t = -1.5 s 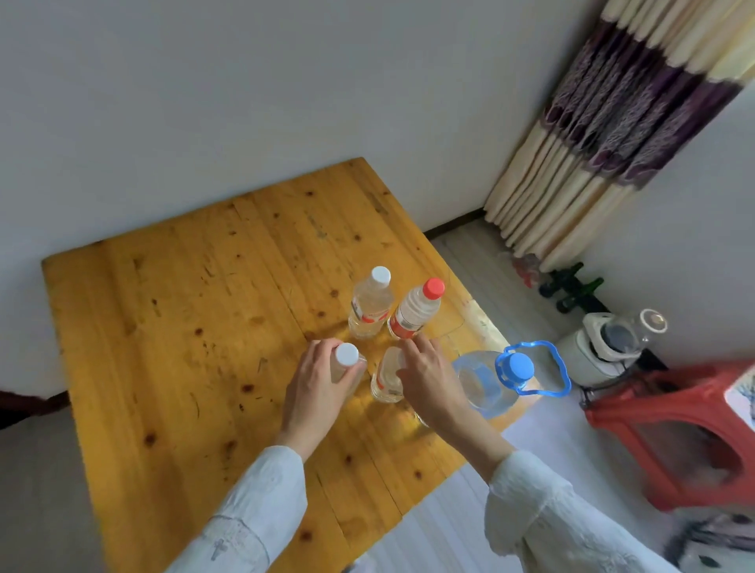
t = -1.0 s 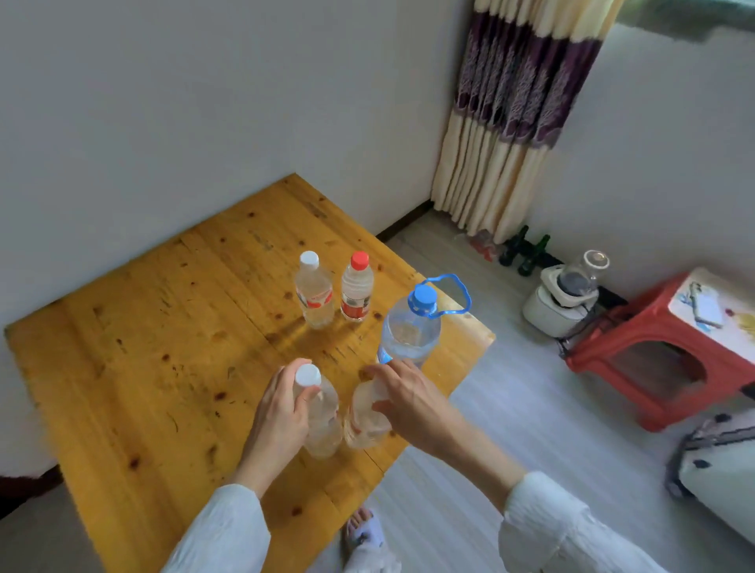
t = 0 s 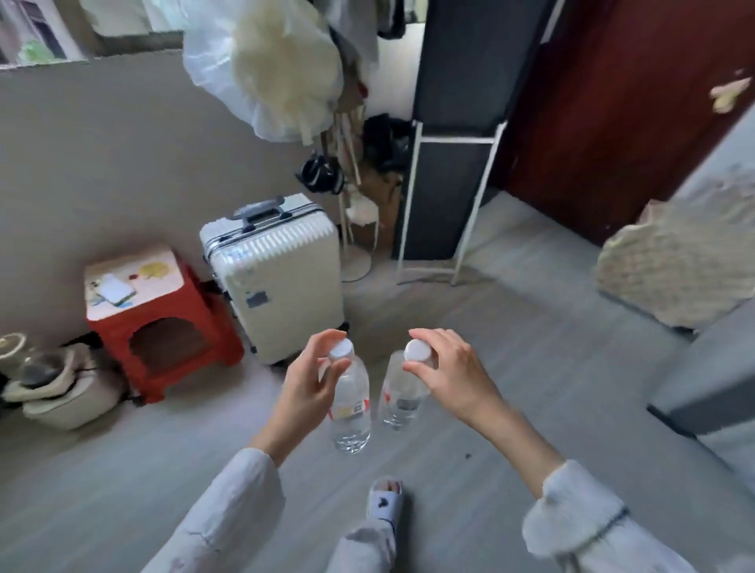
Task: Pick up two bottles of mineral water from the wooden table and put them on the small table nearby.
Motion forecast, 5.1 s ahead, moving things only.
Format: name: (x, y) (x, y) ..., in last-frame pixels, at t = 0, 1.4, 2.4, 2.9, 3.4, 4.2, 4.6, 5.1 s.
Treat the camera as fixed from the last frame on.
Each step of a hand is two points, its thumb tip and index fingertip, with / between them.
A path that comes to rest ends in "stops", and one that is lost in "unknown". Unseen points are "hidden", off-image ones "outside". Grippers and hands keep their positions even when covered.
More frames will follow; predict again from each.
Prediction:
small clear water bottle with white cap: (348, 402) (703, 129) outside (740, 154) (731, 159) (743, 146) outside hidden
small white-capped water bottle with dark-printed label: (405, 388) (722, 147) outside outside (743, 165) (754, 153) outside hidden
left hand: (344, 360)/(347, 339) (700, 134)/(704, 130) (748, 135)/outside (728, 165)/(732, 164) (721, 170)/(726, 168) (734, 156)/(730, 153) (712, 129)/(707, 128) (650, 117)/(643, 115)
right hand: (404, 363)/(411, 332) (718, 150)/(729, 147) outside (746, 172)/(750, 172) (737, 174)/(737, 173) (744, 164)/(751, 159) (732, 127)/(728, 127) (662, 104)/(653, 101)

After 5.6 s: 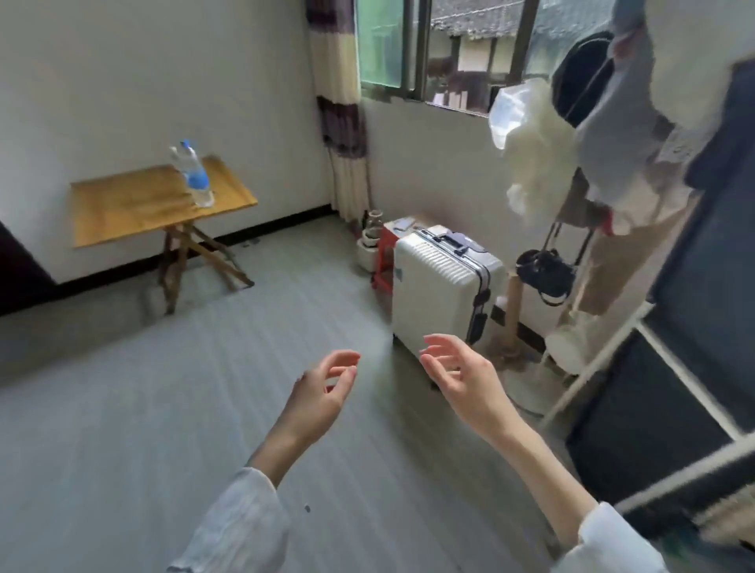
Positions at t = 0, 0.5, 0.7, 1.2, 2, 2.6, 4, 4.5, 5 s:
white-capped water bottle with red and white label: (179, 161) (179, 161) (179, 161) (179, 161) (179, 161) (179, 161) (199, 103) (242, 104) (299, 162)
small water bottle with red cap: hidden hidden hidden hidden (194, 156) (194, 156) (213, 104) (258, 112) (293, 179)
left hand: (355, 365)/(365, 356) (253, 245)/(259, 236) (239, 236)/(243, 227) (196, 176)/(200, 171) (173, 136)/(176, 133) (169, 148)/(169, 146) (202, 92)/(203, 89) (251, 87)/(248, 79) (303, 134)/(306, 128)
right hand: (422, 357)/(421, 343) (294, 218)/(294, 213) (274, 208)/(273, 205) (222, 158)/(221, 158) (199, 120)/(199, 122) (187, 138)/(189, 136) (217, 98)/(219, 92) (262, 93)/(269, 85) (299, 152)/(312, 148)

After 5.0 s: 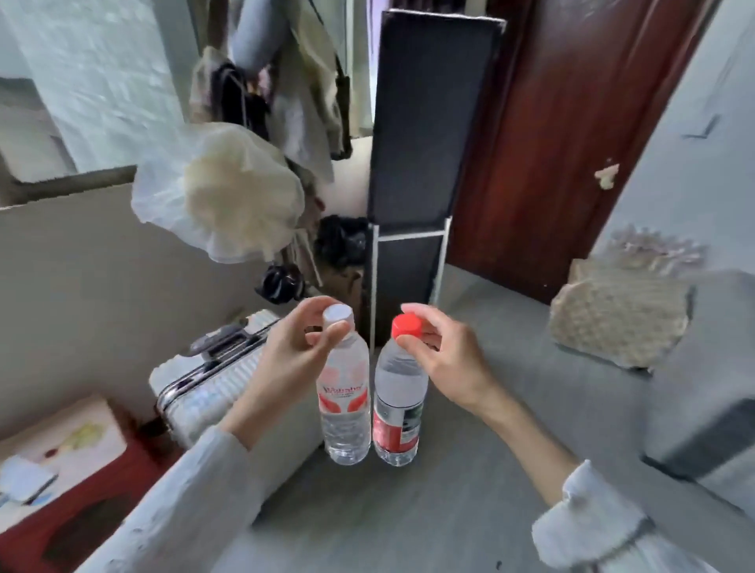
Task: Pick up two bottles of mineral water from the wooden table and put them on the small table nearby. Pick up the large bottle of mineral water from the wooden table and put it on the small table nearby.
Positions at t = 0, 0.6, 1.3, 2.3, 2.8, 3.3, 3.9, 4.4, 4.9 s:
white-capped water bottle with red and white label: (343, 389) (532, 264) (602, 210) (655, 187) (659, 204) (656, 234) (655, 235) (662, 216) hidden
small water bottle with red cap: (400, 393) (566, 276) (625, 217) (670, 193) (675, 208) (667, 238) (662, 244) hidden hidden
left hand: (353, 322)/(349, 305) (552, 226)/(550, 222) (619, 184)/(618, 185) (665, 176)/(665, 173) (664, 200)/(665, 198) (654, 235)/(656, 234) (651, 239)/(653, 237) (649, 215)/(643, 215) (607, 192)/(599, 192)
right hand: (394, 338)/(397, 306) (577, 243)/(582, 231) (634, 193)/(637, 186) (675, 178)/(679, 176) (679, 201)/(682, 199) (670, 236)/(669, 234) (665, 243)/(663, 240) (659, 213)/(657, 212) (609, 189)/(602, 188)

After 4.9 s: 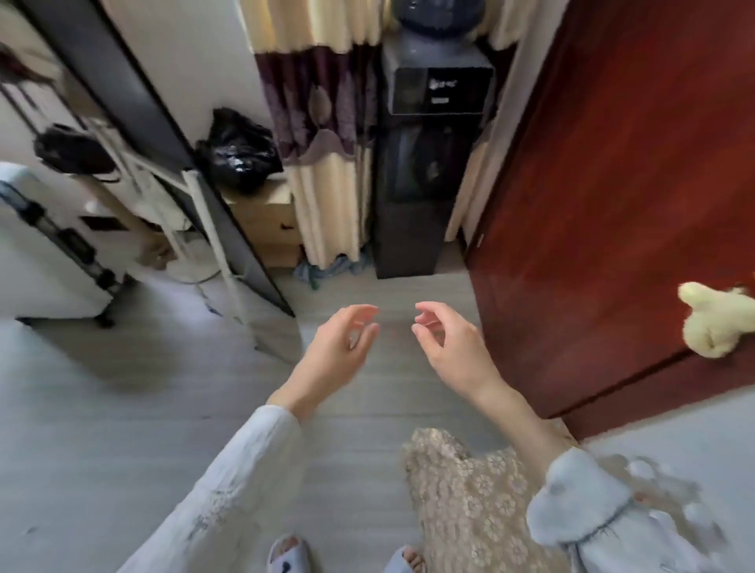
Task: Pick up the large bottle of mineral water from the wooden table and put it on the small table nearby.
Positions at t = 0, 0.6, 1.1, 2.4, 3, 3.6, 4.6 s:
left hand: (373, 322)/(375, 307) outside outside outside outside outside outside
right hand: (417, 325)/(415, 308) outside outside outside outside outside outside

